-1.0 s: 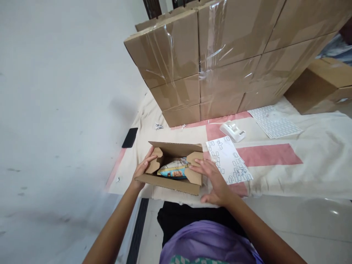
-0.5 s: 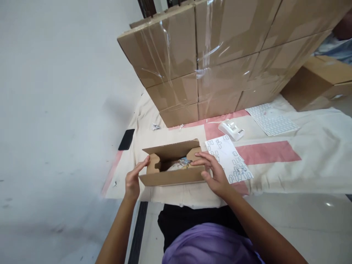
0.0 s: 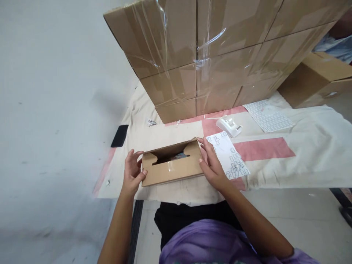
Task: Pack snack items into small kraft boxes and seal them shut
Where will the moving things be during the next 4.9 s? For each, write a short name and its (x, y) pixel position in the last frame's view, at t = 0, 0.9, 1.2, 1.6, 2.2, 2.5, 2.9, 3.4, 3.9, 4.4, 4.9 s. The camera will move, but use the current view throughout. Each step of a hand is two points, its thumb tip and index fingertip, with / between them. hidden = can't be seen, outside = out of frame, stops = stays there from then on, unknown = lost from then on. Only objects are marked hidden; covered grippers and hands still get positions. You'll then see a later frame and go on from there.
small kraft box with snack bag inside: (171, 162) (173, 160) (172, 161) (173, 161) (173, 163) (173, 163) (172, 162) (172, 162) (169, 143) (169, 135) (170, 136)
left hand: (146, 168)/(132, 149) (181, 177)/(178, 155) (180, 177)/(178, 155) (180, 176)/(178, 155) (178, 177)/(177, 156) (176, 175)/(176, 157) (174, 172)/(177, 157) (178, 170)/(175, 152) (176, 153)/(170, 134) (179, 149)/(169, 127) (180, 148)/(170, 128)
right hand: (201, 158)/(203, 137) (204, 160)/(192, 152) (204, 160)/(194, 154) (205, 160)/(198, 152) (206, 167)/(195, 154) (199, 178)/(195, 153) (198, 174)/(195, 154) (197, 171)/(194, 153) (247, 121)/(240, 123) (237, 118)/(235, 127) (237, 126)/(236, 128)

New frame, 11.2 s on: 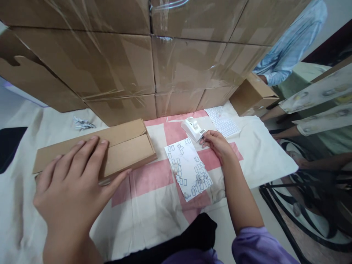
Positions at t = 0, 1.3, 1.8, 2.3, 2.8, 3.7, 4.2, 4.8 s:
small kraft box with snack bag inside: (96, 154) (94, 155) (94, 155) (97, 150) (103, 149) (101, 148) (99, 152) (99, 152)
partly used sticker label sheet: (188, 169) (188, 169) (188, 169) (188, 169) (188, 169) (188, 169) (194, 166) (180, 154)
piece of clear tape: hidden (136, 199) (73, 239) (63, 181) (104, 147) (106, 152) (98, 150) (98, 150)
left hand: (129, 168)/(104, 138) (140, 188)/(122, 164) (73, 232)/(77, 249) (53, 182)/(68, 191) (104, 144)/(97, 142) (105, 166)/(103, 143) (190, 171)/(177, 146) (170, 155)/(169, 146)
right hand: (202, 134)/(206, 139) (137, 212)/(129, 192) (113, 193)/(88, 170) (106, 153)/(107, 133) (109, 157)/(106, 134) (106, 160)/(104, 138) (179, 142)/(174, 142) (186, 133)/(177, 122)

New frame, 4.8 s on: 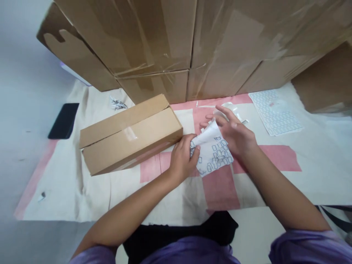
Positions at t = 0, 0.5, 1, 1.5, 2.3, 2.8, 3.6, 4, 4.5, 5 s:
small kraft box with snack bag inside: (131, 136) (131, 136) (131, 136) (131, 136) (131, 136) (131, 136) (131, 136) (135, 149) (154, 151) (154, 149)
partly used sticker label sheet: (212, 149) (210, 151) (208, 147) (207, 149) (206, 146) (203, 135) (206, 129) stops
left hand: (198, 147)/(198, 136) (193, 140)/(198, 135) (188, 138)/(193, 135) (188, 138)/(188, 141) (178, 136)/(182, 139) (179, 138)/(181, 141) unknown
right hand: (225, 124)/(214, 109) (206, 137)/(208, 136) (210, 141)/(207, 121) (211, 144)/(204, 122) (215, 141)/(209, 116) (213, 133)/(215, 110) (212, 138)/(213, 141) (201, 149)/(195, 149) (201, 149)/(196, 148) (196, 153)/(193, 156)

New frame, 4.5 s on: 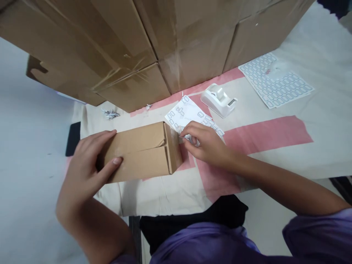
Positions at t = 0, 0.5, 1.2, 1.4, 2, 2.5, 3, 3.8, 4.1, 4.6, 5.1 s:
right hand: (187, 140)/(182, 140) (183, 145)/(180, 148) (182, 148)/(180, 148) (180, 148)/(180, 148) (181, 149)/(181, 151) (182, 148)/(182, 147) (180, 145)/(181, 149) (183, 141)/(184, 146) (186, 137)/(183, 141) (183, 142)/(178, 144) (181, 142)/(179, 146)

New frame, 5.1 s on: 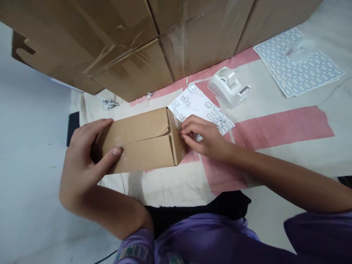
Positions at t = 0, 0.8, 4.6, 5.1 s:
empty open kraft box: (49, 65) (49, 65) (41, 58) outside
light purple snack pack: (66, 86) (66, 86) (37, 75) hidden
left hand: (120, 146)/(114, 122) (120, 148)/(115, 123) (58, 74)/(65, 77) outside
right hand: (185, 136)/(183, 139) (188, 143)/(182, 137) (88, 89)/(82, 66) (37, 176)/(13, 172)

